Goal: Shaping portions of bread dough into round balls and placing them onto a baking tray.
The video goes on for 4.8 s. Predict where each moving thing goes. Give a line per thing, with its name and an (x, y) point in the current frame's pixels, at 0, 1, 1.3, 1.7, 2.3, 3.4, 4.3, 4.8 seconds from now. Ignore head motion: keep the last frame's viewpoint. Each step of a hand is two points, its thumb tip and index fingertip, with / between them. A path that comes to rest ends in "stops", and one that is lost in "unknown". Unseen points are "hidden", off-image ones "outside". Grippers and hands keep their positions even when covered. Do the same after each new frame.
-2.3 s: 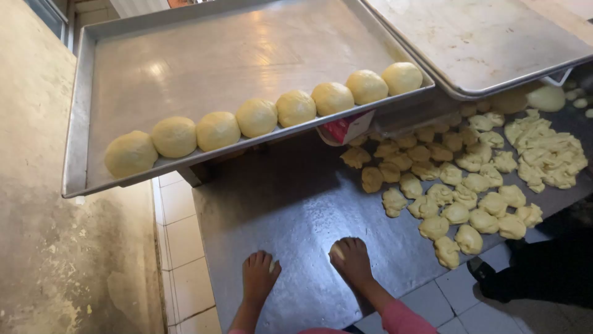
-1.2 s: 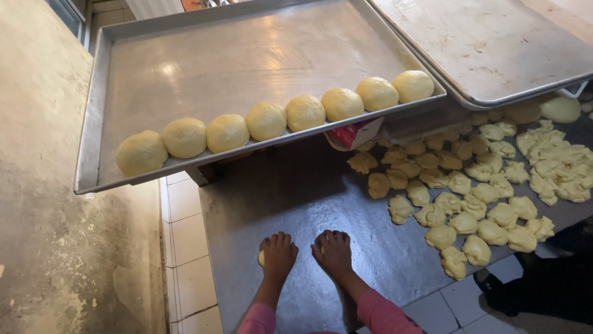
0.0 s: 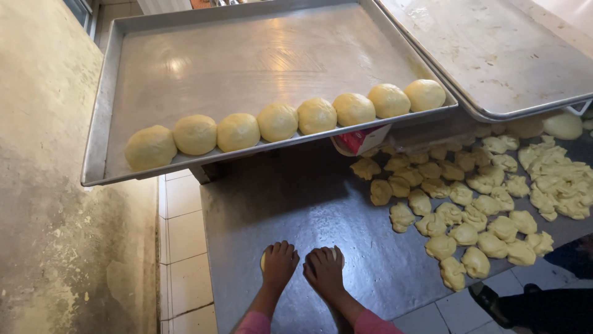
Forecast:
left hand: (294, 251)/(290, 249) (350, 103)/(336, 82) (364, 97)/(362, 83) (287, 105)/(284, 78) (290, 102)/(284, 93) (238, 128)/(213, 115) (155, 119)/(161, 106) (220, 211)/(218, 193)
right hand: (306, 265)/(308, 259) (358, 82)/(365, 91) (374, 79)/(380, 90) (350, 101)/(347, 89) (303, 93)/(310, 100) (265, 107)/(269, 100) (333, 217)/(330, 215) (361, 217)/(354, 216)

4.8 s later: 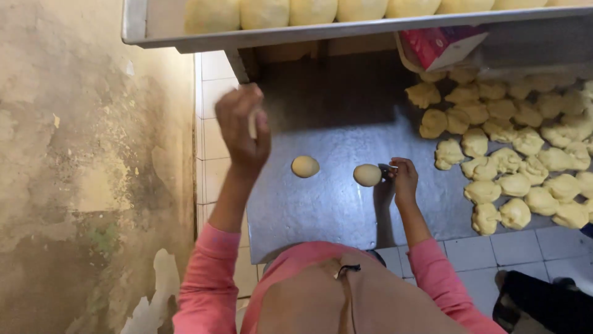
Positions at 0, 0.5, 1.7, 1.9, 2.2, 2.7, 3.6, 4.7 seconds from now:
small round dough ball: (305, 166) (308, 158) (300, 169) (297, 145) (298, 170) (295, 168) (295, 163) (287, 201)
small round dough ball: (367, 174) (358, 156) (370, 150) (382, 132) (370, 153) (376, 166) (374, 161) (380, 205)
left hand: (261, 113)/(262, 92) (332, 155)/(320, 143) (325, 179)/(322, 171) (318, 142)/(309, 134) (321, 180)/(312, 167) (311, 184)/(304, 166) (317, 161)/(310, 149) (301, 201)/(299, 194)
right hand: (400, 162)/(393, 160) (334, 170)/(349, 155) (340, 168)/(351, 162) (351, 144)/(365, 139) (340, 177)/(353, 167) (349, 186)/(362, 171) (350, 164)/(357, 157) (360, 206)/(365, 202)

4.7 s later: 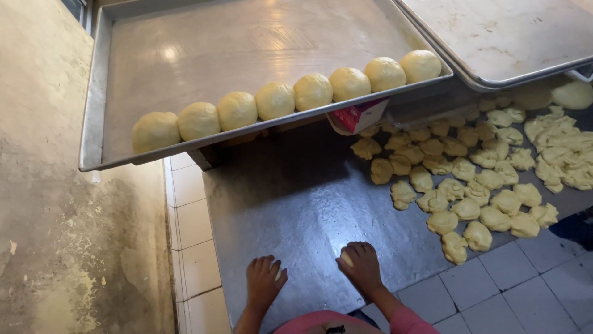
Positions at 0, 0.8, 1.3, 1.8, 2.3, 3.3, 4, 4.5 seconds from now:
small round dough ball: (270, 272) (277, 284) (270, 271) (227, 235) (109, 116) (115, 149) (153, 132) (153, 132)
small round dough ball: (350, 257) (348, 283) (342, 258) (339, 256) (339, 253) (398, 33) hidden hidden
rough dough portion: (402, 194) (402, 194) (402, 194) (402, 194) (402, 194) (402, 194) (402, 194) (401, 175)
left hand: (283, 269)/(279, 262) (299, 291)/(294, 283) (295, 268)/(284, 255) (231, 232)/(225, 223) (126, 116)/(107, 106) (163, 143)/(133, 131) (198, 191)/(185, 180) (304, 279)/(304, 264)
right hand: (340, 260)/(344, 255) (326, 290)/(334, 285) (330, 254)/(331, 252) (338, 265)/(334, 247) (335, 261)/(333, 244) (397, 45)/(396, 18) unknown

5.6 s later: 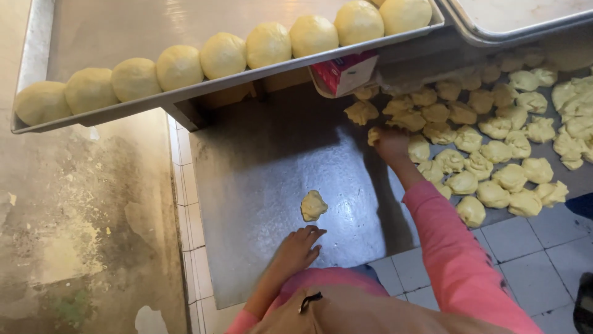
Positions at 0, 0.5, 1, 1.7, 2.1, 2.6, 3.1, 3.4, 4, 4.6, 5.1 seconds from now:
rough dough portion: (313, 205) (311, 205) (285, 217) (286, 239) (271, 258) (260, 234) (258, 230) (268, 255) (272, 251) (267, 252) (259, 242)
rough dough portion: (378, 137) (422, 168) (352, 200) (340, 229) (344, 246) (349, 224) (345, 219) (342, 244) (329, 247) (340, 242) (343, 228)
left hand: (317, 248)/(322, 231) (319, 216)/(324, 200) (287, 228)/(293, 208) (311, 234)/(309, 221) (279, 267)/(280, 254) (271, 240)/(268, 227) (274, 234)/(264, 221) (292, 268)/(288, 255) (285, 264)/(283, 250) (285, 269)/(282, 256) (273, 243)/(267, 233)
right hand: (377, 141)/(377, 127) (408, 182)/(418, 168) (350, 217)/(348, 195) (315, 234)/(320, 215) (339, 256)/(336, 237) (346, 232)/(342, 218) (332, 226)/(339, 213) (322, 268)/(324, 252) (321, 269)/(319, 253) (329, 271)/(327, 257) (339, 231)/(334, 223)

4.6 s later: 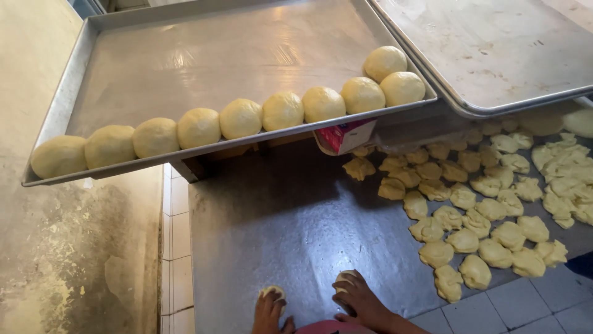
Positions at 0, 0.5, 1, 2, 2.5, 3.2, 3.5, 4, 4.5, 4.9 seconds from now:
rough dough portion: (271, 296) (264, 285) (274, 257) (276, 291) (270, 280) (276, 277) (289, 283) (287, 296) (287, 260) (289, 286)
rough dough portion: (346, 282) (347, 267) (338, 237) (338, 278) (347, 271) (344, 261) (337, 272) (341, 286) (337, 249) (336, 278)
left hand: (290, 314)/(286, 300) (277, 286)/(270, 276) (297, 259)/(288, 252) (293, 299)/(292, 290) (279, 289)/(274, 272) (286, 278)/(284, 268) (312, 281)/(311, 274) (306, 309)/(306, 302) (302, 255)/(295, 249) (312, 285)/(311, 277)
right hand: (336, 313)/(334, 299) (344, 270)/(338, 262) (324, 242)/(329, 233) (333, 295)/(332, 285) (340, 278)/(339, 272) (338, 272)/(337, 258) (315, 280)/(316, 274) (328, 308)/(327, 295) (321, 246)/(327, 241) (321, 283)/(321, 275)

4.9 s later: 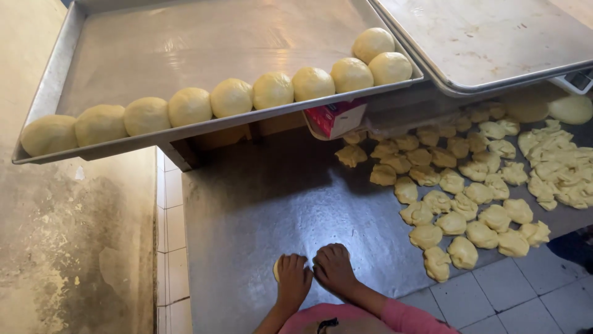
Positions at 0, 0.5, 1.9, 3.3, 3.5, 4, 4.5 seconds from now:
rough dough portion: (284, 269) (276, 262) (278, 259) (269, 265) (279, 262) (270, 255) (278, 236)
rough dough portion: (331, 261) (341, 247) (342, 239) (346, 244) (334, 256) (342, 241) (324, 222)
left hand: (307, 268)/(306, 260) (283, 270)/(279, 255) (285, 268)/(285, 256) (276, 268)/(272, 254) (299, 270)/(295, 258) (277, 263)/(275, 251) (297, 227)/(293, 221)
right hand: (316, 266)/(316, 258) (332, 255)/(333, 242) (337, 251)/(336, 239) (341, 255)/(339, 239) (320, 265)/(321, 261) (337, 249)/(336, 239) (309, 222)/(313, 214)

